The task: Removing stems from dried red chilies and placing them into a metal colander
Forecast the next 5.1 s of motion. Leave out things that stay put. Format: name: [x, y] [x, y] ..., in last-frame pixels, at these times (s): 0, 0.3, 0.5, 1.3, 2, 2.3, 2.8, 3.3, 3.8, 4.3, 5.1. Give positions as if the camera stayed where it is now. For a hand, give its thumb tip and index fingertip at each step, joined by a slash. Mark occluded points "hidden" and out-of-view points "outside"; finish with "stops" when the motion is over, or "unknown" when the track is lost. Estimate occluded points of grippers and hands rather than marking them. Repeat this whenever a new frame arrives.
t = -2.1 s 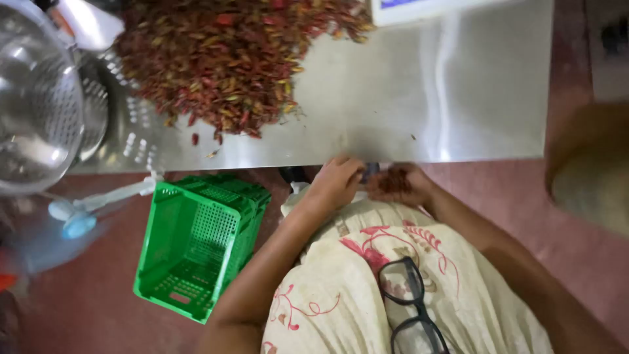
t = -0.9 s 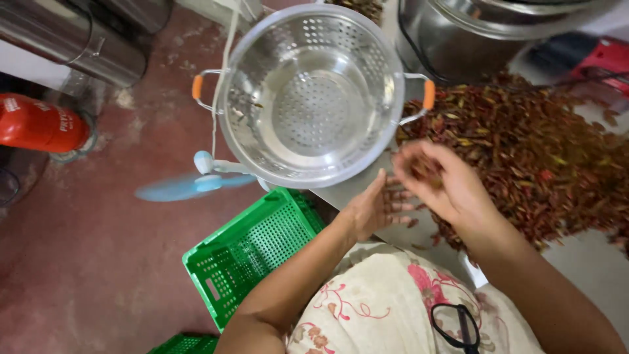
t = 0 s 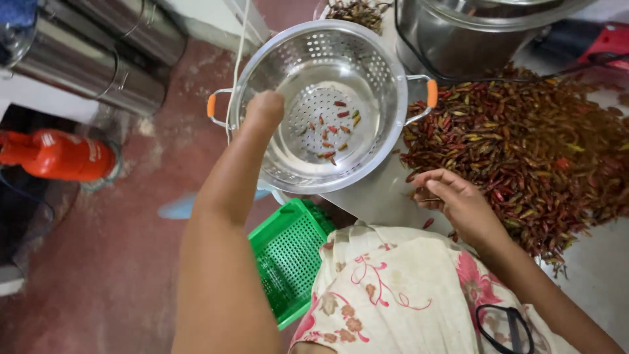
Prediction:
yellow-brown dried chili: hidden hidden hidden [392, 157] [386, 165] [382, 166] [375, 176] [332, 136] [314, 146] hidden hidden
left hand: [279, 113]/[278, 115] [248, 124]/[248, 124] [243, 131]/[244, 132] [392, 158]/[393, 153] [388, 167]/[392, 162] [388, 175]/[388, 167] [384, 185]/[382, 178] [327, 143]/[331, 129] [380, 159]/[401, 170] [321, 1]/outside [385, 182]/[382, 164]
right hand: [429, 182]/[418, 178] [408, 182]/[399, 179] [395, 180]/[386, 178] [391, 168]/[387, 168] [390, 171]/[391, 178] [388, 174]/[391, 180] [385, 185]/[390, 191] [383, 177]/[385, 176] [389, 176]/[383, 166] [492, 167]/[488, 171] [443, 174]/[442, 171]

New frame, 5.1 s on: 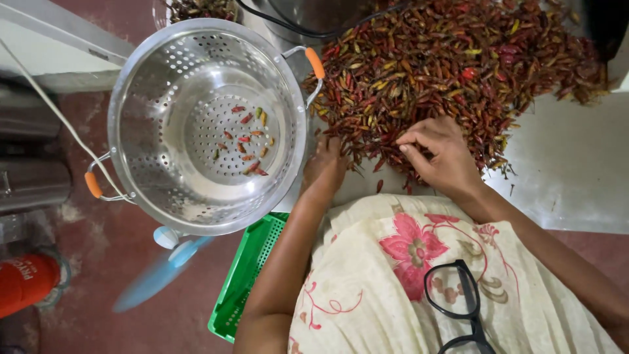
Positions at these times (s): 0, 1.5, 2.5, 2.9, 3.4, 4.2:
small bunch of red chilies: hidden hidden [362, 152] [380, 143] [382, 138] [381, 152]
left hand: [347, 160]/[337, 142] [266, 131]/[271, 113] [361, 145]/[369, 138] [372, 148]/[383, 139] [365, 145]/[380, 135] [373, 138]/[395, 129]
right hand: [402, 145]/[401, 142] [403, 142]/[398, 140] [405, 141]/[400, 138] [394, 145]/[387, 128] [399, 142]/[387, 135] [389, 147]/[392, 139]

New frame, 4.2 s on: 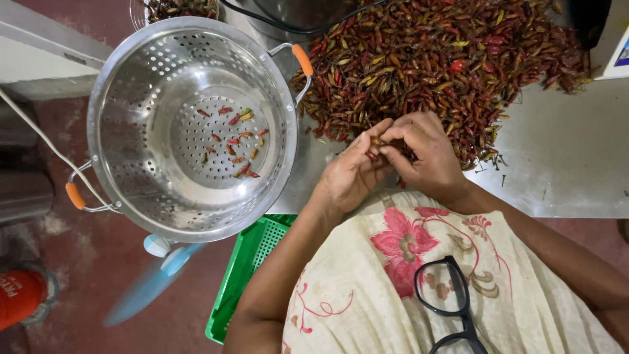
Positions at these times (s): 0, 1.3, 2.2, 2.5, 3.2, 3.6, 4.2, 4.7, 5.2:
dark red dried chili: hidden hidden hidden hidden [369, 155] [373, 155] [371, 157] [366, 170] [343, 164]
left hand: [366, 135]/[387, 125] [383, 154]/[383, 147] [276, 129]/[275, 121] [356, 172]/[363, 165] [370, 167]/[365, 154] [374, 166]/[370, 150] [375, 162]/[371, 151] [369, 177]/[368, 169] [354, 166]/[353, 157]
right hand: [382, 144]/[385, 135] [386, 152]/[387, 157] [399, 131]/[397, 131] [419, 134]/[411, 133] [383, 150]/[376, 139] [376, 152]/[373, 145] [376, 153]/[374, 153] [370, 171]/[368, 169] [378, 152]/[378, 150]

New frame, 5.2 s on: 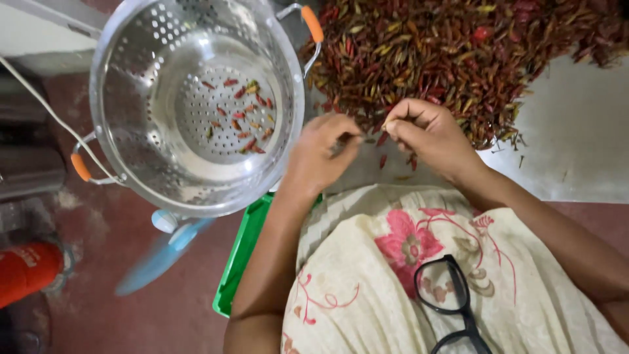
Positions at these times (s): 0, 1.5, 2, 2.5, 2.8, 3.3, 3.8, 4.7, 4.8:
left hand: [362, 141]/[362, 131] [336, 149]/[336, 142] [371, 131]/[370, 123] [382, 151]/[381, 142] [378, 147]/[378, 140] [289, 121]/[295, 114] [346, 158]/[345, 147] [314, 145]/[313, 136] [345, 156]/[340, 144]
right hand: [389, 126]/[389, 125] [396, 133]/[387, 132] [381, 142]/[377, 138] [384, 146]/[380, 149] [383, 143]/[378, 147] [404, 126]/[403, 119] [381, 161]/[379, 155] [384, 136]/[387, 137] [382, 144]/[382, 136]

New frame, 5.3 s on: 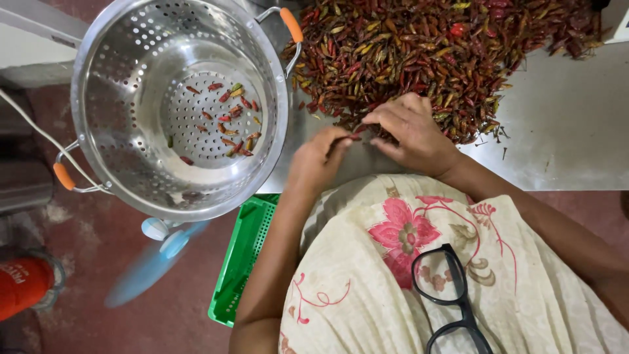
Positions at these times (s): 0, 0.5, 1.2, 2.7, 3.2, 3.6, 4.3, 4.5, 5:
few red dried chilies: hidden hidden hidden hidden hidden [416, 100] [400, 118] [398, 112] [395, 119]
left hand: [352, 143]/[348, 136] [272, 123]/[267, 112] [349, 135]/[346, 128] [415, 91]/[430, 78] [405, 102]/[413, 88] [414, 98]/[421, 92] [396, 107]/[403, 101] [388, 110]/[397, 101] [403, 127]/[402, 110]
right hand: [373, 141]/[364, 122] [355, 128]/[363, 127] [358, 127]/[366, 128] [466, 121]/[464, 115] [468, 115]/[466, 109] [439, 95]/[415, 95] [408, 116]/[405, 113] [409, 115]/[406, 108] [401, 118]/[403, 112]

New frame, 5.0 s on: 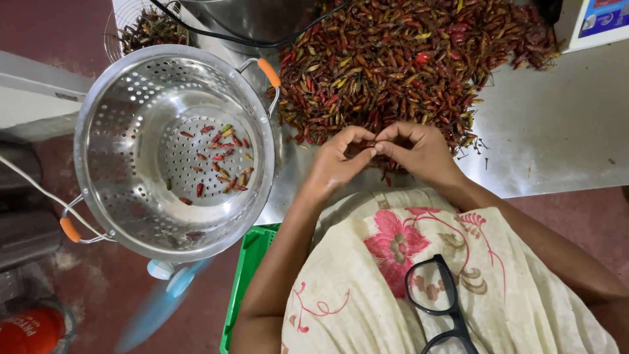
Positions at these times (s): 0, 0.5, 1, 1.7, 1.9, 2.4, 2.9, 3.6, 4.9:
few red dried chilies: [371, 145] [368, 152] [364, 158] hidden hidden hidden hidden hidden hidden
small red dried chili: hidden hidden hidden hidden hidden [342, 149] [340, 151] [315, 153] hidden
left hand: [379, 151]/[377, 135] [368, 154]/[369, 145] [363, 162]/[363, 154] [207, 172]/[200, 158] [239, 161]/[234, 142] [343, 174]/[335, 151] [342, 160]/[342, 148] [316, 156]/[318, 145] [378, 130]/[371, 114]
right hand: [375, 143]/[377, 138] [372, 150]/[368, 146] [368, 156]/[363, 155] [347, 163]/[342, 160] [355, 171]/[350, 162] [346, 153]/[344, 143] [341, 155]/[341, 150] [339, 155]/[335, 155] [418, 129]/[416, 126]

